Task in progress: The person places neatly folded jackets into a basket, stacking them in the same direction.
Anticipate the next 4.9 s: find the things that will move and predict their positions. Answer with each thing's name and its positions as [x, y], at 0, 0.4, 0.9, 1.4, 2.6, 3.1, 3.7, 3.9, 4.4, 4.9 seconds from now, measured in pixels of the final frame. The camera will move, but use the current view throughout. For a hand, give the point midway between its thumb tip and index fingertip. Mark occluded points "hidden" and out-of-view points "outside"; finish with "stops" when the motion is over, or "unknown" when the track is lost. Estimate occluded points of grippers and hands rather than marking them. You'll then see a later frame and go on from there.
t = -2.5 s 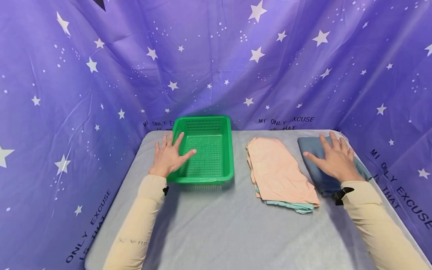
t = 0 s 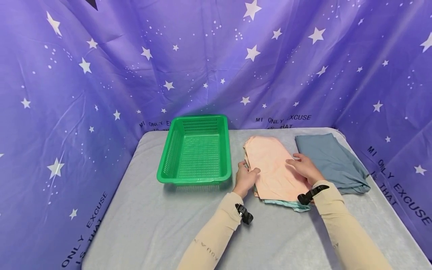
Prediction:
folded peach and mint jacket: [275, 171] [275, 171] [275, 170] [274, 171] [274, 169] [274, 164] [271, 156] [269, 154] [263, 150] [256, 146]
left hand: [255, 165] [256, 166] [263, 170] [264, 168] [264, 158] [261, 152] [257, 145] [256, 142] [248, 136] [241, 131]
right hand: [294, 157] [292, 159] [290, 162] [289, 163] [292, 157] [291, 154] [288, 147] [286, 146] [282, 140] [275, 137]

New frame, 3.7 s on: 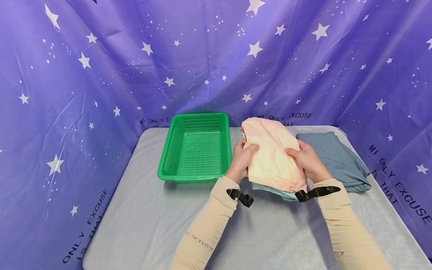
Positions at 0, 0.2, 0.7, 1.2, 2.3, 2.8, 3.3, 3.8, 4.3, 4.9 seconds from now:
folded peach and mint jacket: [273, 154] [271, 152] [265, 148] [258, 144] [232, 135] [221, 134] [212, 132] [204, 131] [199, 137] [201, 142]
left hand: [259, 143] [257, 140] [250, 133] [243, 128] [217, 119] [207, 117] [198, 116] [191, 115] [188, 121] [191, 128]
right hand: [290, 145] [288, 144] [284, 138] [277, 135] [252, 126] [242, 125] [232, 122] [223, 123] [218, 127] [218, 134]

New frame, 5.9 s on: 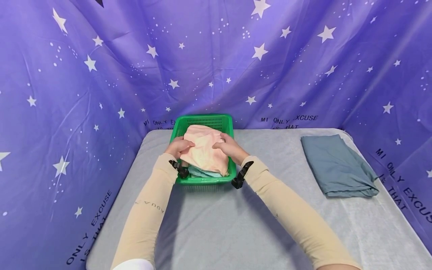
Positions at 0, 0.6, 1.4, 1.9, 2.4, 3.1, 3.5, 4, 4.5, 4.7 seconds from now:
left hand: [196, 142] [194, 142] [198, 149] [199, 152] [201, 149] [211, 137] [229, 141] [264, 147] [302, 170] [311, 173]
right hand: [219, 139] [218, 148] [223, 164] [224, 167] [224, 167] [242, 149] [284, 147] [330, 148] [353, 154] [360, 156]

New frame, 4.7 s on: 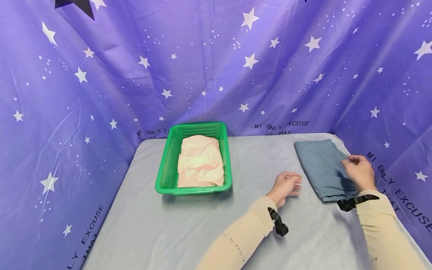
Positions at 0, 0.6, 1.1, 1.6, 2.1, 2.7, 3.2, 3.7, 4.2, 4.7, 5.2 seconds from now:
folded blue-gray jacket: [328, 170] [328, 170] [327, 170] [323, 170] [311, 167] [297, 163] [285, 160] [275, 157] [260, 152] [245, 148] [233, 146]
left hand: [305, 177] [318, 178] [315, 174] [314, 172] [302, 166] [288, 159] [275, 156] [265, 154] [249, 151] [234, 144] [222, 142]
right hand: [351, 159] [357, 167] [354, 170] [343, 168] [331, 165] [316, 162] [304, 159] [295, 154] [282, 148] [267, 145] [257, 143]

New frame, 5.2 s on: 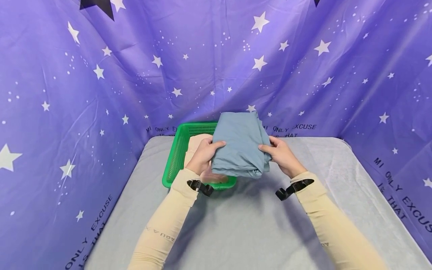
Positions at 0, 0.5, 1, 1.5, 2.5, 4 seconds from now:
folded blue-gray jacket: [240, 145] [228, 144] [219, 145] [211, 147] [207, 156] [208, 157]
left hand: [229, 141] [217, 139] [208, 141] [200, 141] [197, 152] [204, 159]
right hand: [263, 143] [250, 143] [239, 144] [232, 147] [226, 153] [222, 171]

